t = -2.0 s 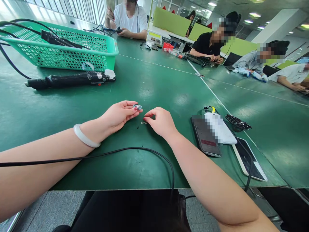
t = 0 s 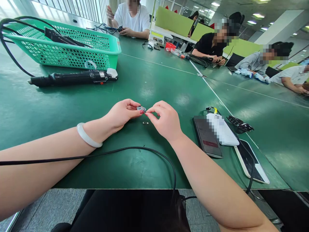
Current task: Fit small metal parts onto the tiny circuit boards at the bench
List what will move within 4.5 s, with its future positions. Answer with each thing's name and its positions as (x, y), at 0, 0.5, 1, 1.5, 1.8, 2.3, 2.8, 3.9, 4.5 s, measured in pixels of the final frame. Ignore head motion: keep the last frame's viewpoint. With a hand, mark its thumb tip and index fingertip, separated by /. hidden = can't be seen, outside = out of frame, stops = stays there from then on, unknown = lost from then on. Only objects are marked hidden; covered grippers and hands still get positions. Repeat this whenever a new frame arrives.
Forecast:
small rectangular metal bracket: (146, 122) (146, 122) (146, 122) (145, 124) (149, 122) (153, 122) (150, 121) stops
left hand: (145, 112)/(140, 107) (147, 114)/(140, 108) (146, 115)/(143, 107) (144, 114)/(143, 107) (144, 115)/(144, 107) (144, 115)/(144, 108) (145, 116)/(144, 109) (146, 118)/(145, 110) (147, 119)/(146, 112)
right hand: (148, 112)/(147, 115) (150, 111)/(147, 117) (149, 109)/(148, 113) (145, 123)/(146, 123) (151, 119)/(148, 123) (155, 118)/(147, 119) (152, 122)/(148, 120) (155, 121)/(153, 124) (153, 121)/(151, 124)

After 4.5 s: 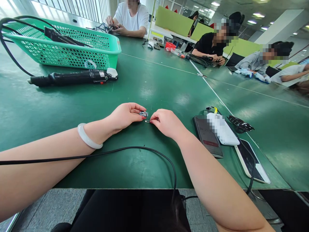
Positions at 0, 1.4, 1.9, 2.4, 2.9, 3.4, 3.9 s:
tiny circuit board: (143, 114) (143, 117) (143, 117) (144, 117) (152, 110) (143, 112) (143, 114)
small rectangular metal bracket: (147, 121) (145, 117) (144, 117) (145, 117) (152, 110) hidden hidden
left hand: (147, 118)/(146, 111) (146, 121)/(146, 115) (146, 121)/(146, 115) (147, 121)/(146, 111) (146, 121)/(145, 106) (147, 115)/(146, 106) (145, 110)/(148, 112)
right hand: (153, 120)/(151, 124) (150, 114)/(148, 118) (149, 115)/(147, 118) (148, 118)/(146, 116) (155, 113)/(154, 111) (146, 115)/(146, 113) (138, 115)/(141, 114)

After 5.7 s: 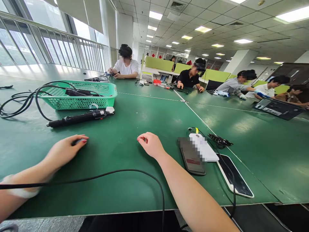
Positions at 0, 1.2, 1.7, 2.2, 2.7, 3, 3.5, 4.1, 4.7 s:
tiny circuit board: (77, 142) (128, 134) (133, 138) (133, 138) (134, 138) (127, 131) (125, 132) (129, 136) (131, 140)
small rectangular metal bracket: hidden (130, 146) (130, 146) (130, 146) (130, 146) (130, 146) (135, 151) stops
left hand: (92, 140)/(94, 139) (128, 132)/(132, 129) (133, 139)/(137, 133) (137, 141)/(140, 135) (137, 141)/(140, 135) (130, 133)/(132, 128) (128, 132)/(129, 130) (133, 137)/(132, 135) (136, 144)/(133, 139)
right hand: (139, 139)/(137, 141) (137, 141)/(134, 143) (136, 136)/(137, 137) (134, 138)/(137, 138) (135, 138)/(137, 139) (135, 139)/(133, 137) (142, 147)/(134, 147) (138, 146)/(136, 150) (134, 140)/(132, 141)

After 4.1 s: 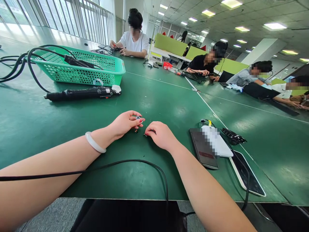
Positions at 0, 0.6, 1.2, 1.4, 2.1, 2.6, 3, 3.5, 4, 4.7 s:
tiny circuit board: (139, 119) (142, 124) (136, 114) (136, 114) (138, 117) (140, 118) (145, 127) (145, 129) (141, 119) (142, 119)
left hand: (144, 120)/(142, 118) (147, 129)/(144, 123) (136, 114)/(137, 112) (137, 115)/(138, 111) (138, 119)/(141, 113) (139, 117)/(144, 114) (148, 125)/(150, 126) (148, 127)/(149, 128) (139, 118)/(141, 116) (142, 120)/(141, 116)
right hand: (148, 131)/(146, 135) (146, 124)/(143, 125) (138, 131)/(136, 128) (137, 132)/(134, 131) (138, 131)/(136, 134) (144, 129)/(141, 133) (153, 123)/(148, 128) (150, 125)/(146, 130) (148, 131)/(146, 130) (143, 133)/(142, 136)

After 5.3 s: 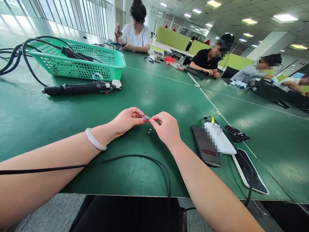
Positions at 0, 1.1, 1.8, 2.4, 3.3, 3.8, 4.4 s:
small rectangular metal bracket: (150, 131) (150, 129) (150, 130) (150, 129) (150, 129) (150, 129) (152, 123)
left hand: (148, 121)/(144, 117) (145, 118)/(144, 113) (145, 120)/(147, 115) (146, 120)/(147, 116) (147, 121)/(147, 118) (146, 120)/(147, 119) (148, 127)/(150, 120)
right hand: (151, 119)/(151, 123) (150, 130)/(148, 130) (156, 128)/(154, 131) (155, 128)/(153, 131) (155, 128)/(153, 131) (155, 128)/(153, 131) (156, 122)/(155, 126)

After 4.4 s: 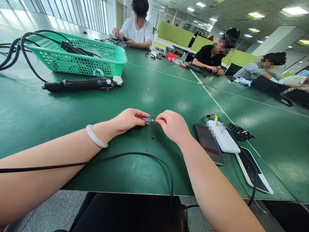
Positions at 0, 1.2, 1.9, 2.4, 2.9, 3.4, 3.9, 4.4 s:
small rectangular metal bracket: (154, 121) (149, 121) (147, 120) (147, 120) (148, 120) hidden hidden hidden
left hand: (150, 125)/(152, 117) (150, 122)/(152, 119) (149, 120)/(150, 117) (149, 120)/(150, 117) (149, 120)/(150, 117) (148, 120)/(150, 117) (146, 117)/(148, 115) (147, 116)/(149, 114)
right hand: (158, 119)/(156, 123) (154, 121)/(153, 124) (154, 129)/(149, 132) (152, 130)/(149, 130) (151, 129)/(148, 130) (150, 120)/(147, 121) (149, 118)/(147, 120) (152, 116)/(147, 117)

